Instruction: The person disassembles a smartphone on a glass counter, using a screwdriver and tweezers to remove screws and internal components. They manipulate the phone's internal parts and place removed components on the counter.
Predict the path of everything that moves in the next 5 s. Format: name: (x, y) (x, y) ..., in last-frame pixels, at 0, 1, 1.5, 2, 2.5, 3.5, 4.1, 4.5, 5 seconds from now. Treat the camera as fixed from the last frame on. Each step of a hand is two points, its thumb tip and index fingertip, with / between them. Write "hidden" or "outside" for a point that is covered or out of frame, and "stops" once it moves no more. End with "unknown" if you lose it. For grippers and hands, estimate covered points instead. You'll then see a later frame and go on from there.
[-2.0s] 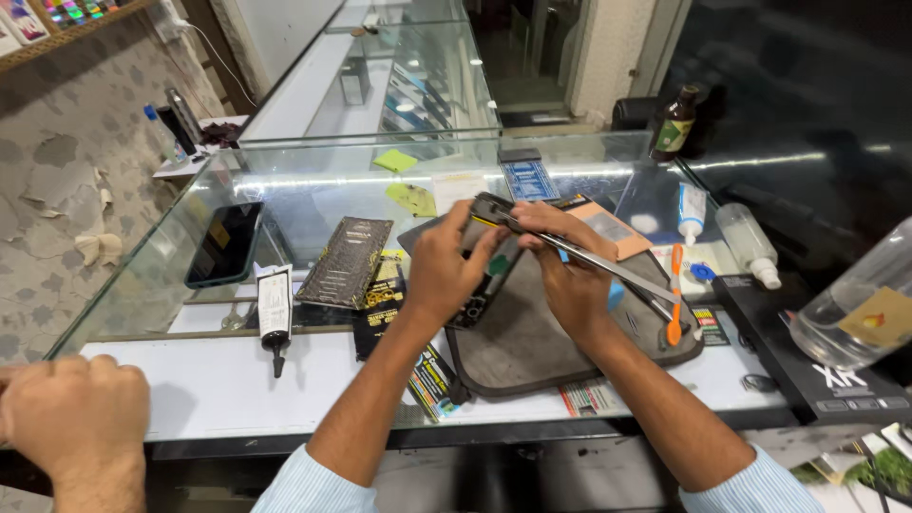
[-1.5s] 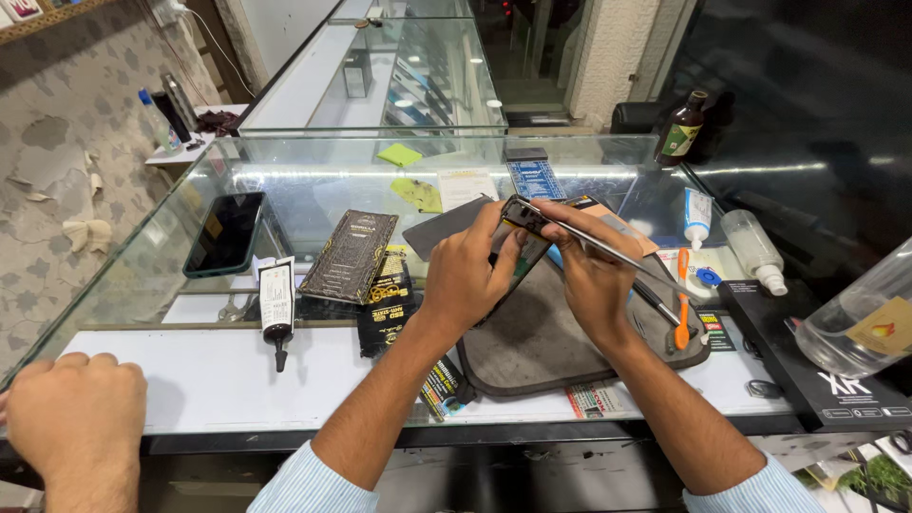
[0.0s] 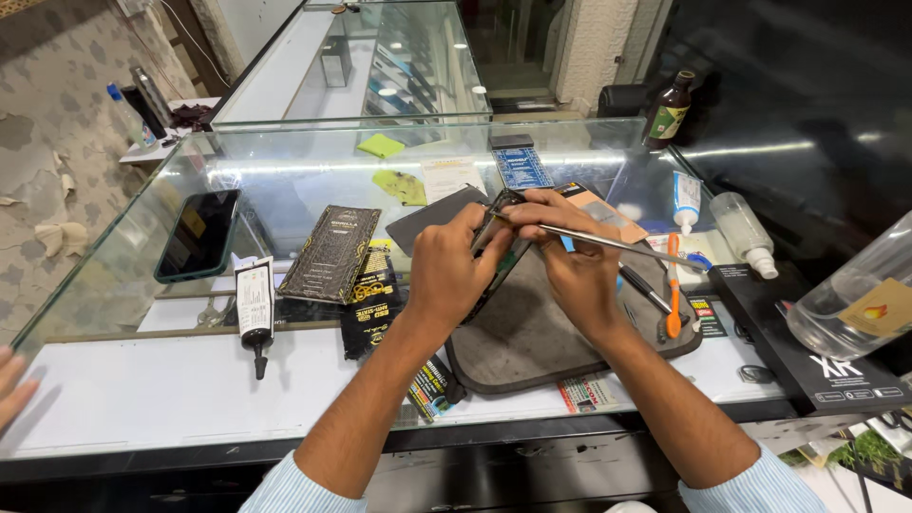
opened smartphone with exposed internals: (497, 256) (495, 249) (486, 319) (506, 322) (520, 330) (520, 338) (511, 287) (478, 249) (491, 251)
long metal tweezers: (606, 242) (620, 216) (640, 221) (614, 222) (621, 309) (632, 362) (643, 357) (643, 350) (612, 376)
left hand: (509, 230)/(491, 230) (501, 243)/(486, 202) (513, 302)/(517, 279) (528, 365)/(525, 288) (535, 364)/(544, 298) (511, 339)/(486, 323) (513, 278)/(492, 278) (483, 237)/(473, 229) (511, 253)/(494, 233)
right hand: (530, 223)/(521, 214) (538, 202)/(531, 192) (573, 185)/(574, 167) (547, 196)/(546, 180) (576, 298)/(571, 279) (589, 335)/(581, 322) (597, 335)/(590, 318) (599, 324)/(602, 296) (584, 345)/(581, 317)

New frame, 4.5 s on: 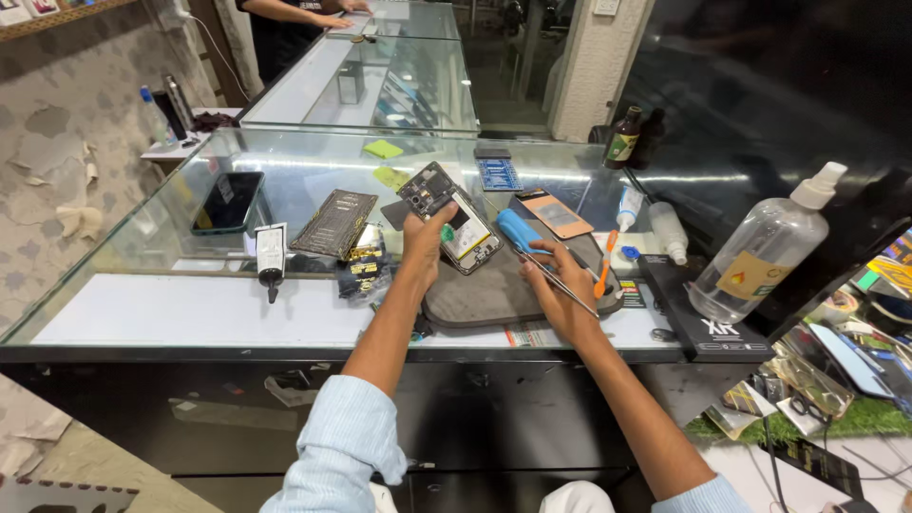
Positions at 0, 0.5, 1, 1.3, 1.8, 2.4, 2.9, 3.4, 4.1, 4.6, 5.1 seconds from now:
opened smartphone with exposed internals: (449, 218) (456, 212) (451, 212) (449, 213) (454, 216) (456, 213) (457, 214) (462, 211) (462, 210) (458, 206) (467, 204)
long metal tweezers: (560, 285) (532, 296) (533, 293) (533, 293) (533, 295) (492, 239) (496, 227) (506, 230) (500, 228) (479, 224) (480, 218)
left hand: (453, 208)/(447, 203) (470, 212)/(459, 199) (466, 212)/(451, 199) (465, 212)/(450, 200) (465, 214)/(453, 202) (476, 219)/(464, 203) (475, 219)/(460, 197) (477, 220)/(464, 198) (479, 220)/(464, 199) (468, 220)/(457, 197) (473, 215)/(456, 196)
right hand: (529, 264)/(534, 246) (515, 275)/(513, 252) (519, 280)/(512, 252) (519, 280)/(514, 254) (514, 274)/(508, 246) (478, 216)/(471, 182) (480, 204)/(475, 172) (490, 206)/(487, 175) (484, 206)/(480, 167) (467, 214)/(459, 179) (468, 213)/(465, 180)

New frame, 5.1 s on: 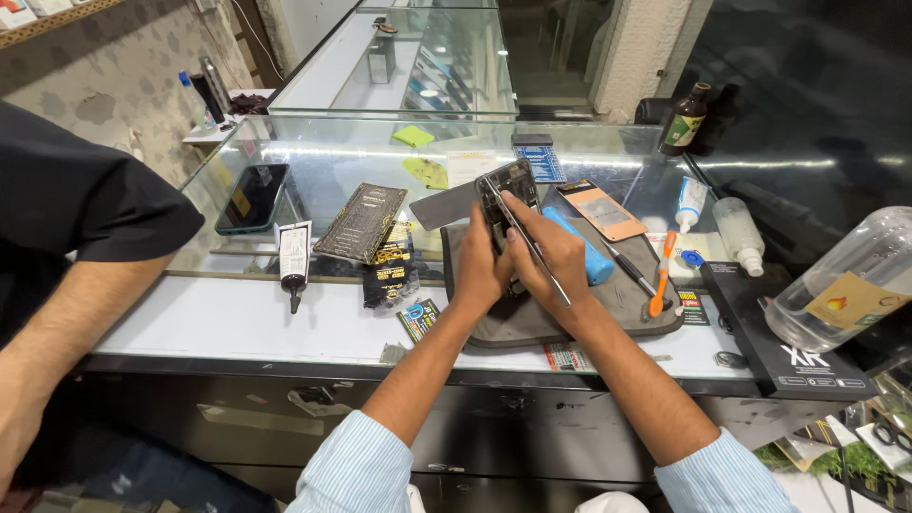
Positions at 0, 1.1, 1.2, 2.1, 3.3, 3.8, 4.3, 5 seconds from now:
opened smartphone with exposed internals: (510, 217) (506, 217) (508, 218) (511, 220) (519, 216) (537, 234) stops
long metal tweezers: (527, 239) (537, 238) (529, 242) (531, 243) (542, 246) (586, 180) (564, 176) (568, 178)
left hand: (517, 230)/(497, 207) (521, 230)/(502, 203) (517, 232)/(503, 203) (519, 233)/(504, 205) (524, 233)/(506, 201) (551, 245)/(521, 210) stops
right hand: (512, 234)/(509, 195) (523, 231)/(517, 191) (517, 234)/(509, 198) (518, 236)/(510, 199) (525, 227)/(528, 193) (535, 185)/(577, 194) (533, 190)/(554, 190) (542, 202)/(562, 193)

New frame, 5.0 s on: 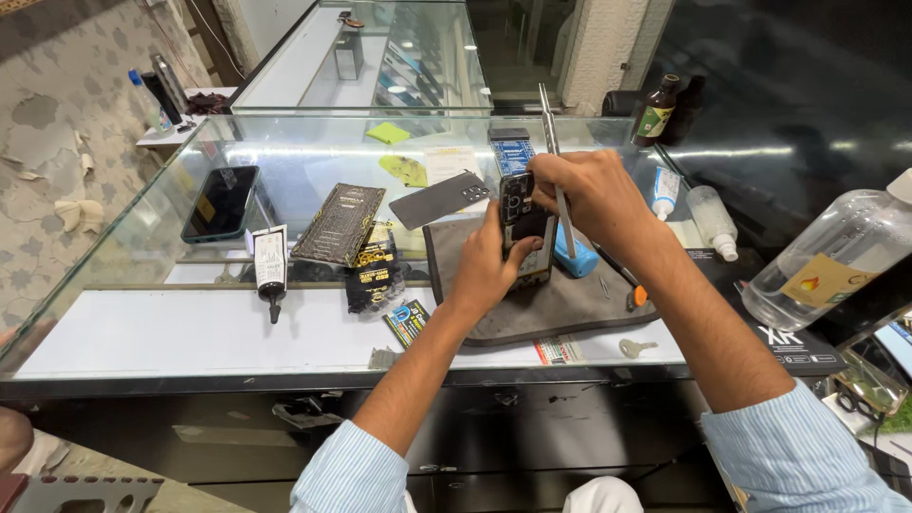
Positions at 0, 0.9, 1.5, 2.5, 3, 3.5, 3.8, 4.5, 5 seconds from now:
opened smartphone with exposed internals: (527, 228) (499, 217) (470, 301) (487, 283) (488, 286) stops
long metal tweezers: (557, 171) (683, 248) (624, 325) (597, 315) (586, 311) (579, 312) (571, 308) (570, 305) (574, 294)
left hand: (543, 237)/(510, 201) (514, 217)/(482, 181) (485, 314)/(484, 259) (512, 301)/(495, 244) (515, 304)/(496, 247) (516, 305)/(492, 249) stops
right hand: (532, 195)/(552, 186) (711, 220)/(660, 203) (583, 302)/(587, 278) (568, 301)/(550, 274) (555, 295)/(538, 268) (547, 291)/(536, 271) (541, 289)/(532, 269) stops

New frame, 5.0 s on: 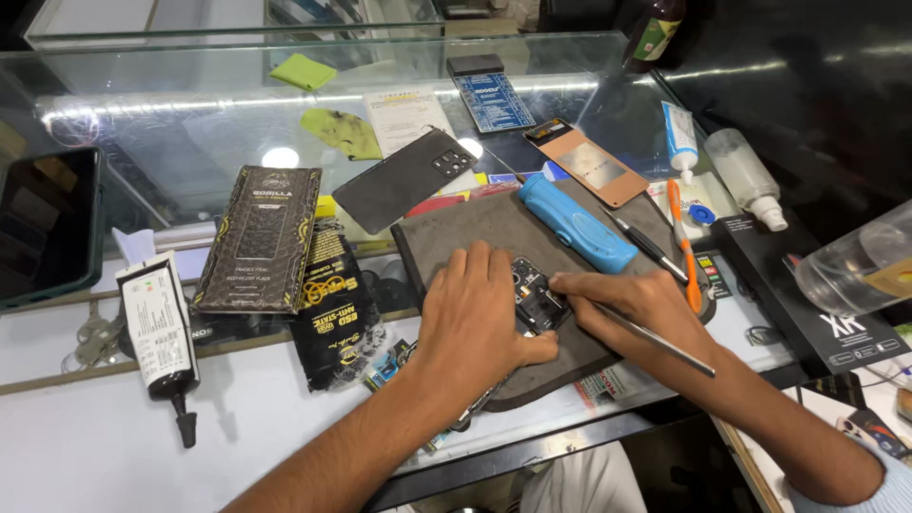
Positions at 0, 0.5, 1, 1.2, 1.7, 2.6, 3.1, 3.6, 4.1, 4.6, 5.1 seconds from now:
long metal tweezers: (631, 326) (657, 338) (631, 327) (653, 337) (656, 342) (653, 337) stops
right hand: (580, 312)/(562, 289) (588, 306)/(568, 288) (574, 303)/(556, 280) (591, 310)/(574, 291) (595, 312)/(577, 291) (602, 291)/(583, 273) (607, 278)/(584, 267) (603, 276)/(585, 263) (599, 278)/(583, 265) stops

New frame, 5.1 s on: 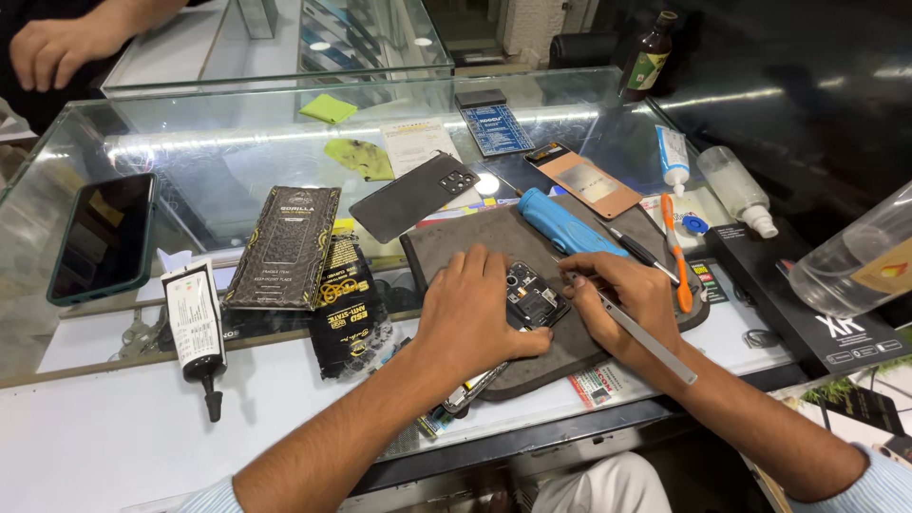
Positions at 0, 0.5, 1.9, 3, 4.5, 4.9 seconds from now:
long metal tweezers: (631, 326) (645, 330) (631, 311) (646, 353) (631, 330) (606, 307)
right hand: (577, 278)/(567, 265) (600, 275)/(586, 261) (580, 282)/(571, 263) (590, 324)/(576, 303) (573, 308)/(554, 289) (554, 285)/(539, 271)

